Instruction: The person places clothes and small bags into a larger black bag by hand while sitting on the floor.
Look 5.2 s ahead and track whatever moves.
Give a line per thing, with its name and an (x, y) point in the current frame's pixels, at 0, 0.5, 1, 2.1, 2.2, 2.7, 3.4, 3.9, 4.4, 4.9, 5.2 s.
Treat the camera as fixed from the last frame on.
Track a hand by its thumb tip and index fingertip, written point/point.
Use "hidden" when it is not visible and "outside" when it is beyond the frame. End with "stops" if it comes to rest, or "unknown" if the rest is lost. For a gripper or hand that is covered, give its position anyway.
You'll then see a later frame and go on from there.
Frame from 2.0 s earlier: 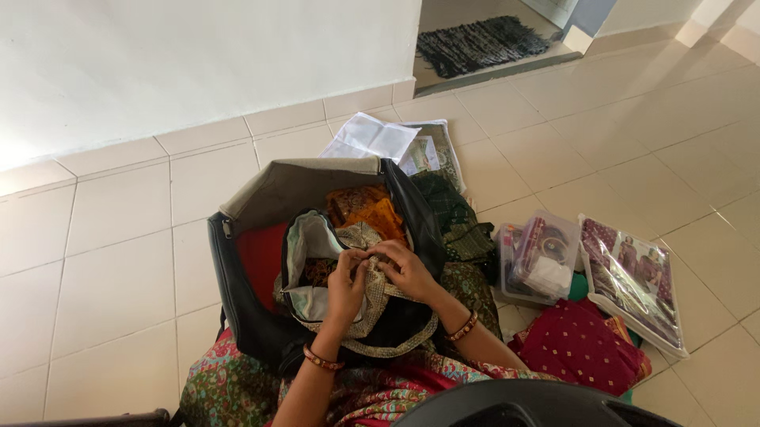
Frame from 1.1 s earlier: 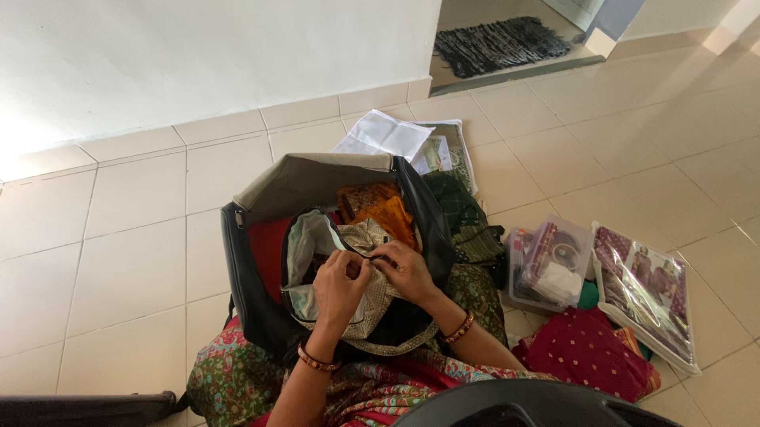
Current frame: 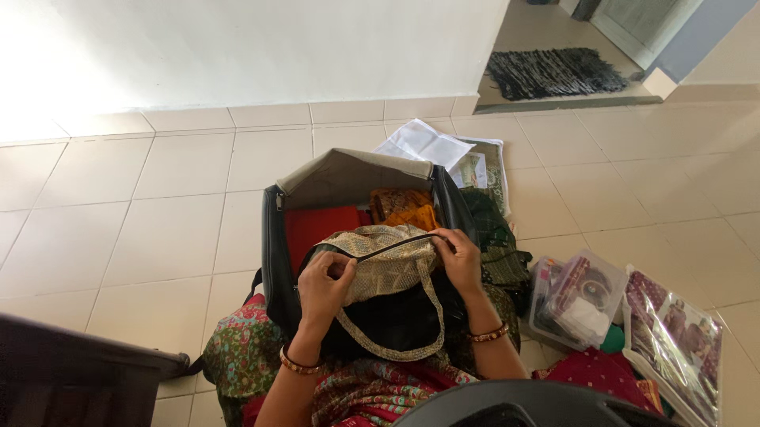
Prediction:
beige patterned zip handbag: (380, 261) (379, 266) (370, 263) (391, 260) (387, 262) (388, 265) (377, 299) (387, 306) (386, 305) (382, 297) (385, 277)
left hand: (354, 260)/(348, 264) (360, 247)/(353, 252) (321, 259)/(316, 263) (349, 280)/(361, 261) (369, 286)/(382, 272) (330, 279)/(336, 263) (348, 342)/(341, 336) (356, 294)/(350, 269) (363, 330)/(368, 280) (351, 366)/(363, 345) (336, 273)/(338, 255)
right hand: (434, 239)/(434, 231) (373, 247)/(372, 241) (391, 236)/(391, 231) (455, 238)/(450, 233) (458, 257)/(442, 249) (452, 271)/(445, 267) (459, 301)/(452, 307) (424, 273)/(418, 273) (422, 299)/(413, 277) (475, 362)/(453, 349) (430, 246)/(426, 234)

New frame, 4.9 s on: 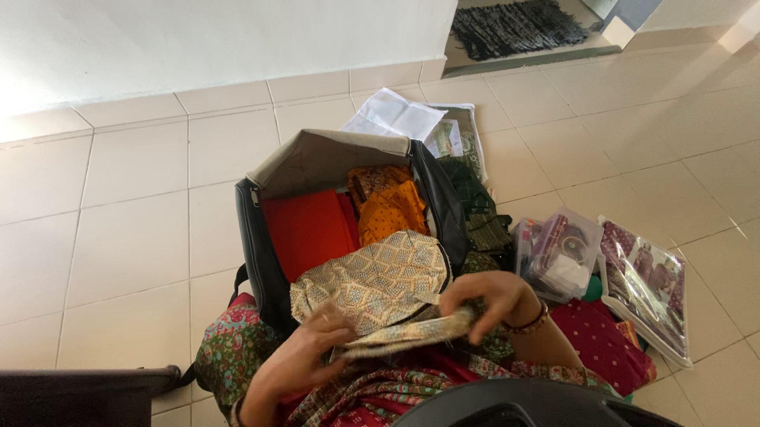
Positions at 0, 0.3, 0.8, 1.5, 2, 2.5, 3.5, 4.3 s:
beige patterned zip handbag: (373, 287) (374, 266) (376, 286) (362, 250) (404, 218) (435, 225) (417, 290) (444, 312)
left hand: (348, 361)/(358, 338) (322, 267)/(322, 249) (348, 359)/(358, 297) (310, 246)/(317, 232) (334, 179)/(342, 176) (389, 189)/(391, 169) (353, 297)/(376, 289) (399, 246)/(392, 203)
right hand: (474, 343)/(451, 332) (418, 229)/(412, 216) (435, 301)/(409, 264) (423, 231)/(414, 222) (489, 170)/(475, 155) (485, 179)/(482, 159) (452, 352)/(451, 332) (403, 261)/(376, 254)

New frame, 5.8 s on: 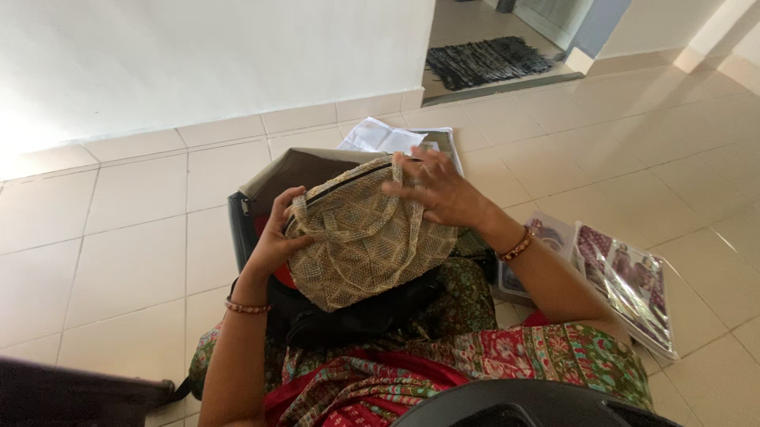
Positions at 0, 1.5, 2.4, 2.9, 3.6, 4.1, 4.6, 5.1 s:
beige patterned zip handbag: (370, 237) (345, 266) (371, 316) (368, 292) (362, 287) (355, 298) (355, 261) (340, 243)
left hand: (320, 238)/(302, 188) (279, 244)/(289, 229) (332, 395)/(353, 358) (322, 296)/(319, 277) (321, 241)/(338, 255) (333, 284)/(344, 258) (285, 254)/(283, 234) (277, 278)/(264, 243)
right hand: (421, 198)/(394, 189) (400, 219)/(379, 177) (455, 345)/(443, 319) (427, 278)/(417, 255) (414, 254)/(415, 241) (368, 287)/(356, 243) (373, 252)/(372, 223) (348, 241)/(365, 255)

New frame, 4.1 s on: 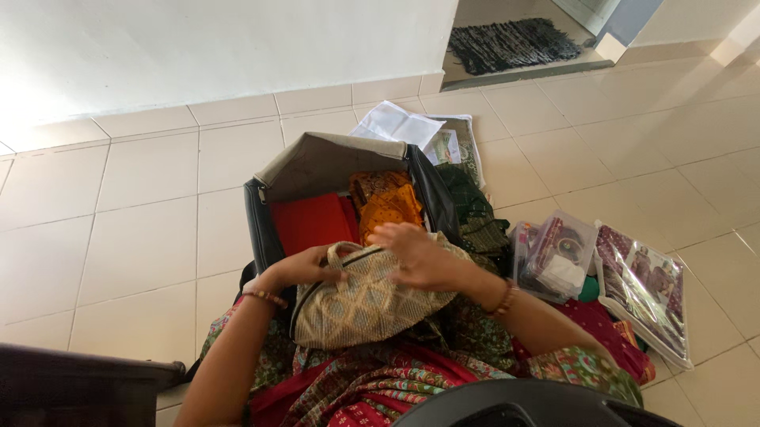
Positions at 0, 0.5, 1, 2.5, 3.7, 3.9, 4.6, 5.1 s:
beige patterned zip handbag: (370, 294) (372, 257) (351, 233) (309, 234) (334, 215) (336, 229) (342, 224) (344, 226)
left hand: (349, 279)/(360, 251) (302, 246)/(299, 226) (291, 268)/(279, 232) (283, 262)/(265, 225) (276, 256)/(257, 217) (279, 259)/(259, 220) (282, 251)/(259, 214) (388, 276)/(383, 272)
right hand: (383, 283)/(374, 237) (391, 248)/(391, 217) (360, 231)/(377, 245) (325, 238)/(328, 236) (350, 213)/(355, 201) (354, 223)/(358, 228) (363, 227)/(381, 212) (318, 224)/(321, 194)

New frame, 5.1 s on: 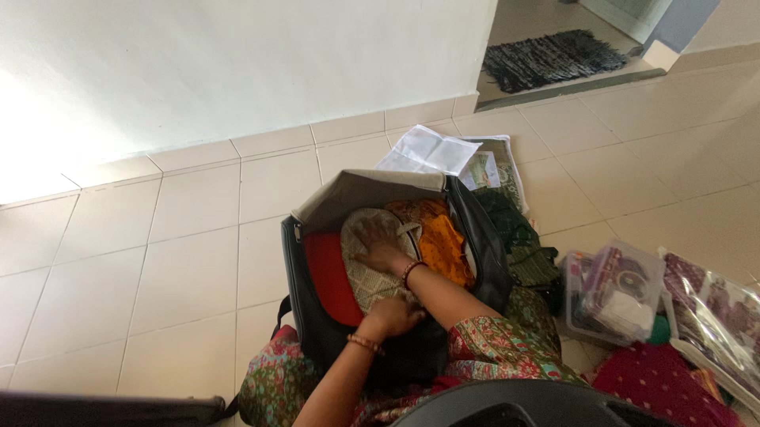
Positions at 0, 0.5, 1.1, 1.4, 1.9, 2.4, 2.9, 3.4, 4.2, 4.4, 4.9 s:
beige patterned zip handbag: (375, 261) (378, 266) (373, 265) (378, 265) (385, 266) (394, 269) (383, 255) stops
folded maroon dotted cloth: (651, 382) (651, 382) (651, 382) (651, 382) (651, 382) (651, 382) (651, 382) (651, 382) (651, 382) (651, 382) (670, 391)
left hand: (422, 314)/(416, 308) (420, 329)/(417, 311) (423, 338)/(411, 321) (423, 345)/(409, 324) (392, 231)/(384, 215) (401, 234)/(388, 213) (458, 288)/(455, 273) outside (483, 395)/(473, 404) (475, 404)/(470, 419) (464, 400)/(465, 422)
right hand: (349, 259)/(351, 227) (350, 248)/(355, 222) (400, 306)/(373, 267) (402, 270)/(412, 239) (405, 277)/(412, 245) (411, 279)/(414, 246) (477, 293)/(475, 274) (610, 348)/(609, 335) (586, 389)/(598, 371) (596, 406)/(634, 386) (624, 400)/(643, 389)

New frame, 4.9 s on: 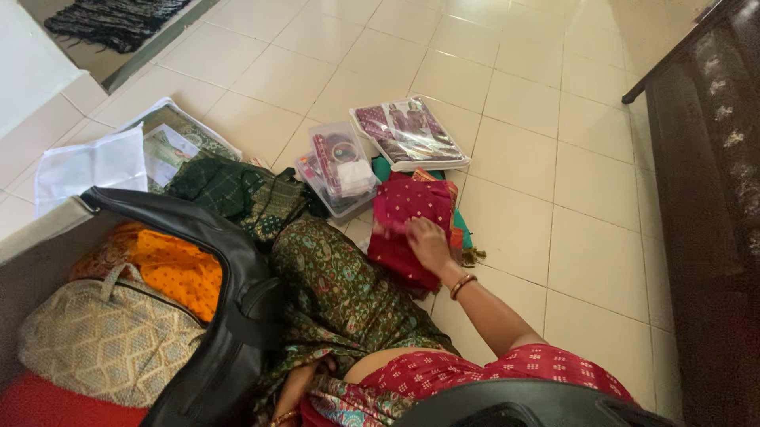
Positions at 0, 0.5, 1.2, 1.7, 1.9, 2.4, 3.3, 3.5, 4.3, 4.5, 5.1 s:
folded maroon dotted cloth: (416, 210) (446, 189) (468, 168) (418, 208) (416, 209) (422, 181) (403, 129) stops
left hand: (328, 350)/(342, 363) (324, 355)/(339, 358) (335, 356)/(345, 364) (322, 356)/(312, 357) (326, 336)/(325, 321) (393, 362)/(416, 348) (351, 312)/(356, 289) (346, 302)/(348, 282) (293, 298)/(298, 286) stops
right hand: (406, 237)/(408, 220) (467, 196)/(451, 191) (486, 175)/(473, 166) (406, 254)/(404, 230) (411, 254)/(405, 231) (437, 184)/(438, 177) (392, 197)/(400, 176) (385, 219)/(388, 197) (324, 186)/(351, 154) (334, 179)/(361, 154) (350, 176)/(363, 151)

